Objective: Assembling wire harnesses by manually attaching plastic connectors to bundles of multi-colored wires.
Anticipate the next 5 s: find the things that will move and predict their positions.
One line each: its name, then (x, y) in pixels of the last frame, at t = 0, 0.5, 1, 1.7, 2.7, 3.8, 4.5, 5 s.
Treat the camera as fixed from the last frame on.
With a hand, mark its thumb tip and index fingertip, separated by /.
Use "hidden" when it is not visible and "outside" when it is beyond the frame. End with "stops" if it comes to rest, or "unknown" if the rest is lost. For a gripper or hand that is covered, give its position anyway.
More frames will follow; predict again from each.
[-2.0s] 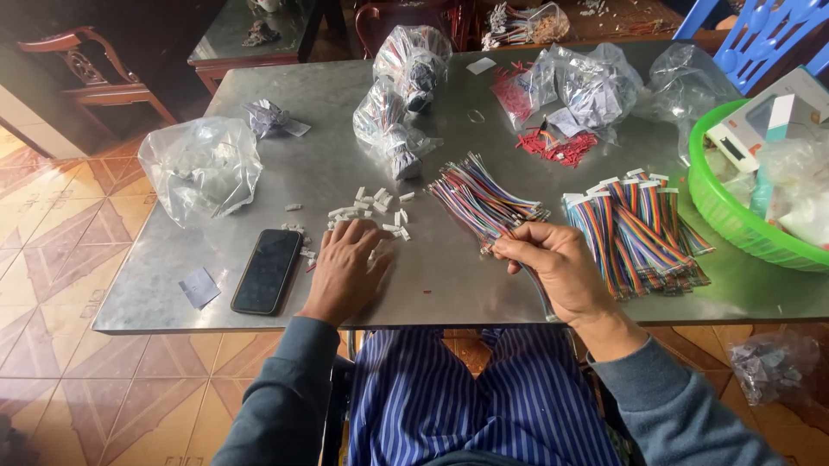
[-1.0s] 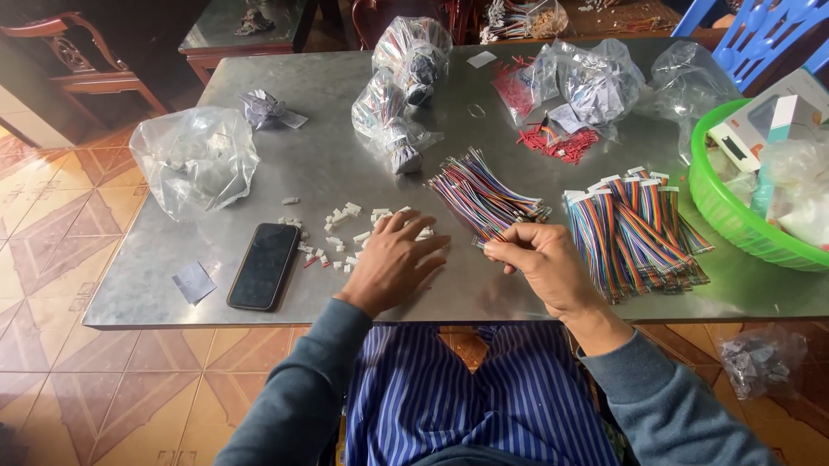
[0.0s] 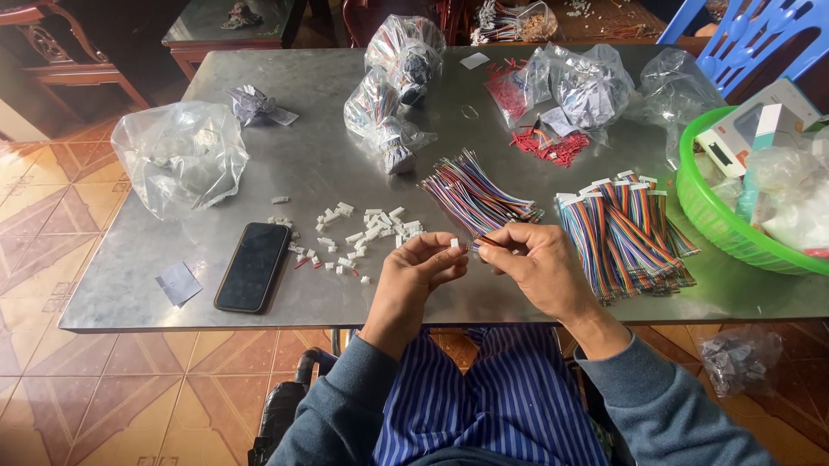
rainbow ribbon cable: (513, 261) (507, 251) (506, 248) (506, 256) (505, 255) (510, 260) (525, 284) (525, 287)
left hand: (461, 248)/(457, 240) (461, 236)/(465, 226) (462, 235)/(468, 226) (467, 247)/(468, 228) (448, 243)/(455, 235) (446, 238)/(472, 252) (459, 235)/(471, 255) (466, 244)/(467, 254)

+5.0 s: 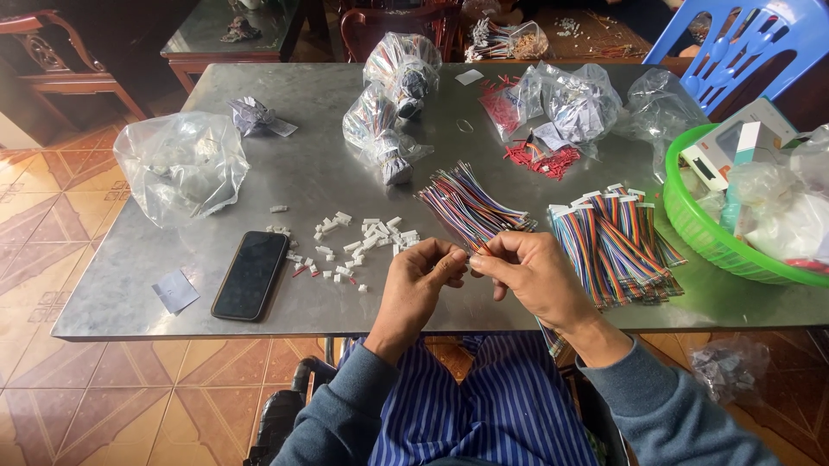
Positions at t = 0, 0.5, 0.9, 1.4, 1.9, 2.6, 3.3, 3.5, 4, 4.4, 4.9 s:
rainbow ribbon cable: (521, 293) (520, 282) (514, 277) (513, 278) (519, 281) (529, 289) (520, 282) (521, 281) (530, 290) stops
white plastic connector: (465, 260) (452, 239) (454, 240) (458, 243) (461, 247) stops
left hand: (464, 251)/(465, 261) (450, 246)/(448, 231) (451, 248)/(451, 228) (453, 250)/(455, 228) (455, 253)/(459, 233) (463, 259)/(463, 237) stops

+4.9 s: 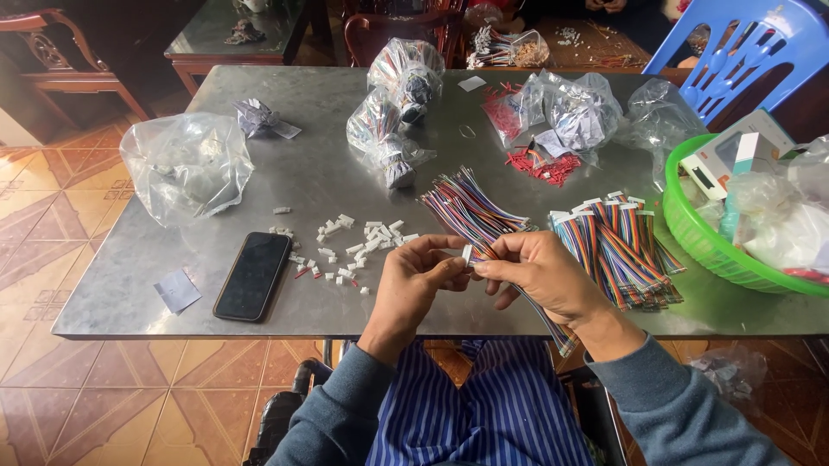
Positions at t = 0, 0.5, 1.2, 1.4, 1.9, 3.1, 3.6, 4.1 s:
rainbow ribbon cable: (528, 298) (523, 287) (511, 274) (507, 272) (511, 277) (468, 237) (478, 244) (483, 279)
white plastic connector: (466, 254) (468, 254) (467, 248) (470, 246) (480, 251) (453, 172) (471, 182) (474, 215)
left hand: (464, 262)/(465, 244) (465, 264)/(466, 244) (460, 253)/(462, 241) (469, 248)/(471, 254) (478, 250)/(487, 265) (478, 287)/(467, 306) (482, 299)/(472, 314) (490, 329)/(482, 342)
right hand: (477, 270)/(479, 274) (474, 268)/(476, 269) (475, 257)/(470, 264) (476, 259)/(470, 266) (483, 261)/(481, 269) (474, 277)/(471, 281) (477, 272)/(474, 269) (489, 241)/(487, 239)

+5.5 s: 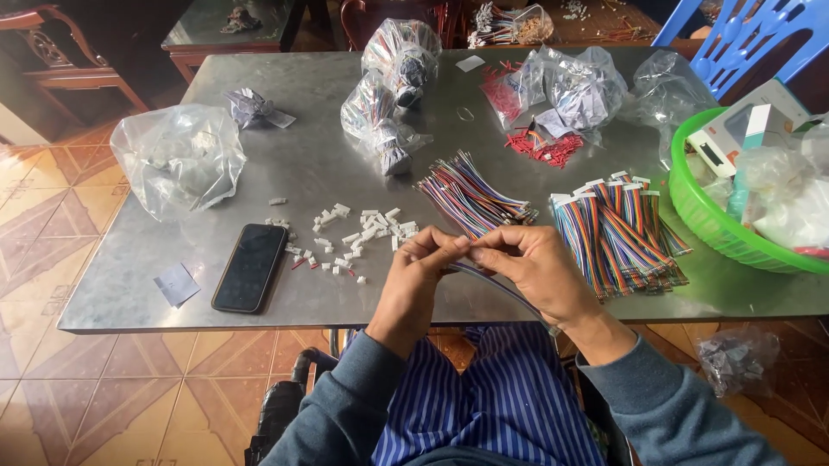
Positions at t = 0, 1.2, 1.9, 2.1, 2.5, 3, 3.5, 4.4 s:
rainbow ribbon cable: (508, 287) (523, 304) (523, 305) (528, 306) (536, 308) (540, 310) (535, 314) (530, 297)
left hand: (472, 236)/(466, 250) (460, 245)/(464, 237) (461, 244)/(466, 239) (462, 246)/(467, 240) (466, 249)/(471, 244) (472, 250)/(476, 245) stops
right hand: (470, 254)/(469, 253) (481, 253)/(481, 259) (483, 254)/(481, 261) (485, 254)/(482, 261) (488, 257)/(484, 261) (492, 257)/(490, 267) (490, 253)/(490, 264) (491, 250)/(490, 262)

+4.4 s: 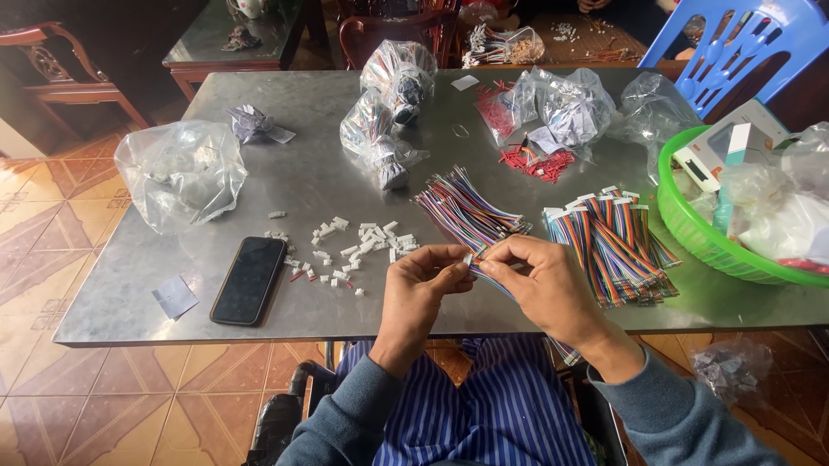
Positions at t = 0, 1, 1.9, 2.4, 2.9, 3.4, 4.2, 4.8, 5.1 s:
rainbow ribbon cable: (525, 307) (522, 303) (507, 292) (499, 320) (498, 325) (490, 324) (483, 331) (474, 325) (498, 290)
white plastic connector: (468, 259) (466, 261) (468, 258) (455, 257) (456, 260) (459, 258) (465, 265) (467, 259) (479, 230)
left hand: (467, 265)/(465, 252) (466, 265)/(462, 252) (472, 253)/(478, 260) (447, 252)/(460, 269) (447, 253)/(456, 274) (453, 246)/(454, 266) (481, 279)/(472, 253) (480, 277)/(472, 247) (479, 261)/(448, 220)
right hand: (487, 261)/(486, 273) (478, 265)/(477, 272) (472, 261)/(465, 272) (464, 268)/(466, 274) (463, 280)/(465, 283) (456, 286)/(463, 288) (458, 307)/(475, 323) (456, 318)/(467, 320) (480, 295)/(485, 290)

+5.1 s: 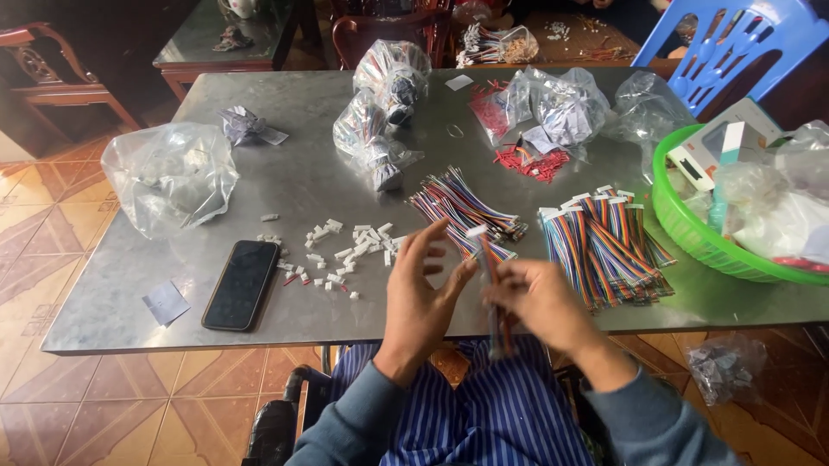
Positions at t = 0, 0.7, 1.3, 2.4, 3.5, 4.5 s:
rainbow ribbon cable: (495, 293) (572, 255) stops
white plastic connector: (475, 232) (545, 209) stops
rainbow ribbon cable: hidden (478, 227) (460, 218) (463, 226) (447, 226) (470, 231)
right hand: (476, 297)/(482, 291) (497, 258)/(506, 243) (461, 276)/(467, 278) (438, 257)/(457, 270) (444, 276)/(448, 281) (443, 280)/(449, 282)

